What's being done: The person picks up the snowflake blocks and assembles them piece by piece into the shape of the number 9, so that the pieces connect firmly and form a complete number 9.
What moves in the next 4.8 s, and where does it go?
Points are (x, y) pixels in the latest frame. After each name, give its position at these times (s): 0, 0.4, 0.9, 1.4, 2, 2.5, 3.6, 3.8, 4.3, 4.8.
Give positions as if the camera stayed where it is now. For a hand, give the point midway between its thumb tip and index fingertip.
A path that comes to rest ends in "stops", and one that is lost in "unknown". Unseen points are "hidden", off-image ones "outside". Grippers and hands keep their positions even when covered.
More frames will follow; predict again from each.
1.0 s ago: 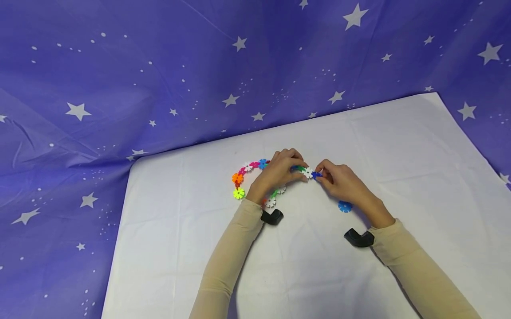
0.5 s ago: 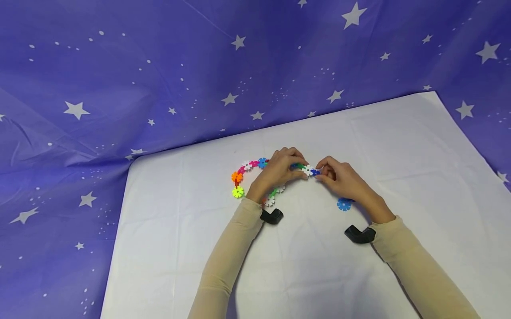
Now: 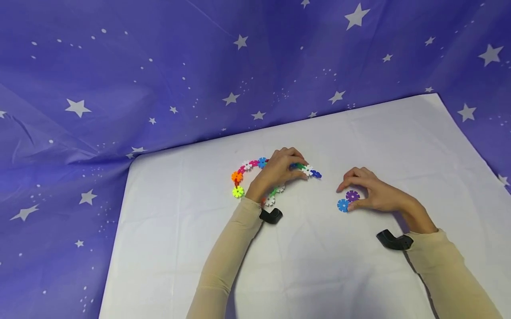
light blue snowflake block: (343, 206) (343, 205) (341, 190) (334, 180) (326, 180) (325, 179) (320, 182) stops
purple snowflake block: (352, 197) (352, 197) (352, 197) (352, 197) (352, 197) (352, 197) (352, 197) (352, 197) (352, 195) (335, 186)
left hand: (307, 172) (308, 172) (307, 173) (314, 174) (315, 174) (315, 175) (313, 176) (314, 176) (320, 182) (321, 183)
right hand: (342, 200) (343, 205) (342, 190) (334, 178) (325, 180) (324, 180) (340, 181) (351, 195) (352, 197) (333, 188)

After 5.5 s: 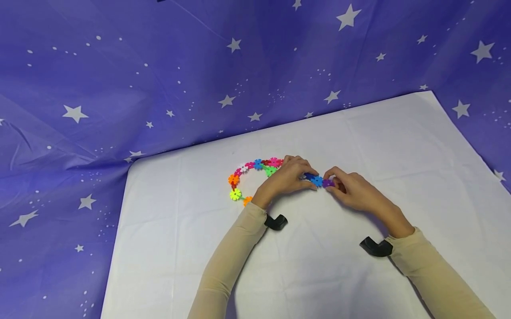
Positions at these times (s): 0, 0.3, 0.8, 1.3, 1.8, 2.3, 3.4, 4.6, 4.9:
multicolored snowflake block chain: (259, 166) (259, 166) (259, 165) (258, 166) (266, 173) (274, 180) (281, 179) (273, 179) (272, 178)
light blue snowflake block: (317, 182) (318, 181) (318, 181) (316, 182) (315, 184) (315, 218) (280, 229) (275, 234) (275, 233)
purple snowflake block: (327, 183) (327, 184) (326, 184) (324, 185) (323, 206) (321, 229) (275, 239) (271, 244) (269, 243)
left hand: (317, 183) (319, 183) (318, 184) (305, 173) (237, 173) (239, 168) (260, 208) (274, 243) (271, 246)
right hand: (326, 185) (325, 186) (323, 186) (321, 187) (317, 186) (310, 200) (286, 167) (281, 169) (280, 170)

